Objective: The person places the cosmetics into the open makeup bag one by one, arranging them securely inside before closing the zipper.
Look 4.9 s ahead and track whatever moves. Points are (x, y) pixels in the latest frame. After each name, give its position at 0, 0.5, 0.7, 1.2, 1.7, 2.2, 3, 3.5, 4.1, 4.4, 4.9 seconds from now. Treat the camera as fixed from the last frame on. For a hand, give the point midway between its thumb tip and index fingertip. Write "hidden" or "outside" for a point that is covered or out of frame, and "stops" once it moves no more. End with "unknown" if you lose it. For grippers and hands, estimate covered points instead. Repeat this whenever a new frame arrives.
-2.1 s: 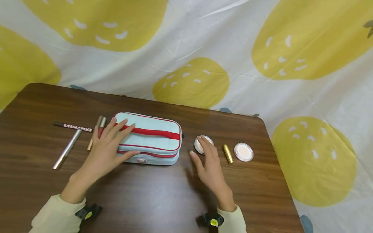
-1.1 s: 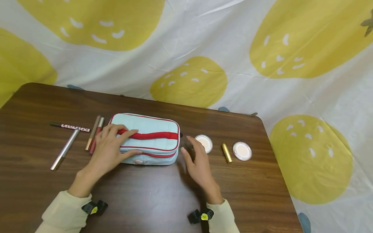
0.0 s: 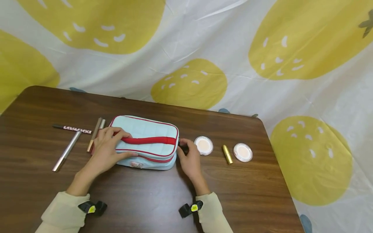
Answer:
light blue makeup bag with red trim: (143, 142) (144, 143) (144, 144) (144, 145) (144, 142) (145, 141) (147, 139) (149, 139) stops
left hand: (138, 146) (138, 145) (138, 145) (138, 145) (139, 143) (141, 141) (143, 139) (148, 140) (150, 141) (150, 141) (153, 141)
right hand: (181, 142) (184, 143) (185, 145) (185, 147) (185, 147) (187, 148) (185, 151) (184, 151) (181, 152) (179, 153) (177, 154)

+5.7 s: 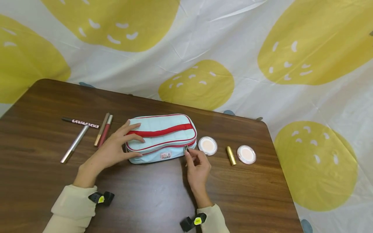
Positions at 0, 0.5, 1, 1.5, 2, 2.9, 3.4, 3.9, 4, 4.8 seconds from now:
left hand: (147, 148) (145, 146) (148, 145) (151, 144) (152, 143) (153, 143) (153, 142) stops
right hand: (189, 149) (190, 149) (190, 149) (187, 149) (181, 150) (172, 151) (169, 152) (167, 153) (166, 153) (162, 154)

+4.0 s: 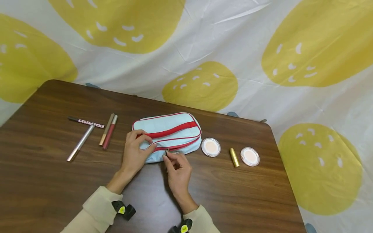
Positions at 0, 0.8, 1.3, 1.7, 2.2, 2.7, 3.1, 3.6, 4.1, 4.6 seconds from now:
light blue makeup bag with red trim: (167, 137) (167, 138) (166, 138) (167, 138) (166, 136) (166, 134) (164, 132) (161, 129) (159, 127) (158, 127)
left hand: (158, 143) (160, 143) (153, 145) (144, 147) (145, 145) (150, 145) (154, 147) (158, 147) (163, 145) (153, 142)

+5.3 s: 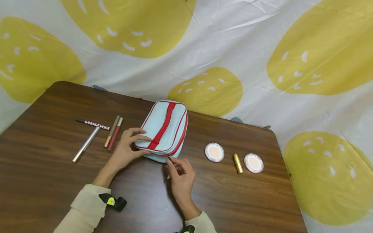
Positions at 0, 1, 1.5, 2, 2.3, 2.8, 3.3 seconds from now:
light blue makeup bag with red trim: (163, 130) (171, 130) (171, 130) (173, 130) (172, 130) (172, 130) (168, 131)
left hand: (154, 145) (166, 146) (167, 147) (167, 144) (160, 144) (157, 141) (156, 141)

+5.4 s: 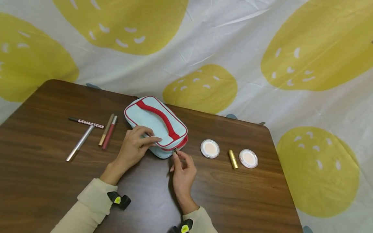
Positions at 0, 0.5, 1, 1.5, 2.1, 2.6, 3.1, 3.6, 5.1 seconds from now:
left hand: (162, 141) (163, 139) (167, 140) (168, 140) (171, 144) (170, 145) (173, 147) (178, 136) (176, 125)
right hand: (178, 151) (176, 152) (173, 153) (169, 153) (165, 155) (165, 157) (186, 153) (195, 152) (193, 152)

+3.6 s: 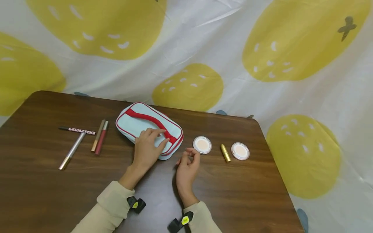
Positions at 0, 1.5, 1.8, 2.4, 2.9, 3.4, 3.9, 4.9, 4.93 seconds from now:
light blue makeup bag with red trim: (149, 130) (149, 130) (151, 131) (148, 138) (144, 141) (146, 140) (152, 139) stops
left hand: (170, 135) (168, 124) (169, 128) (156, 134) (151, 137) (146, 129) (136, 126) (125, 128) (125, 128)
right hand: (188, 149) (186, 149) (187, 149) (184, 147) (175, 148) (174, 148) (185, 147) (189, 148) (189, 148)

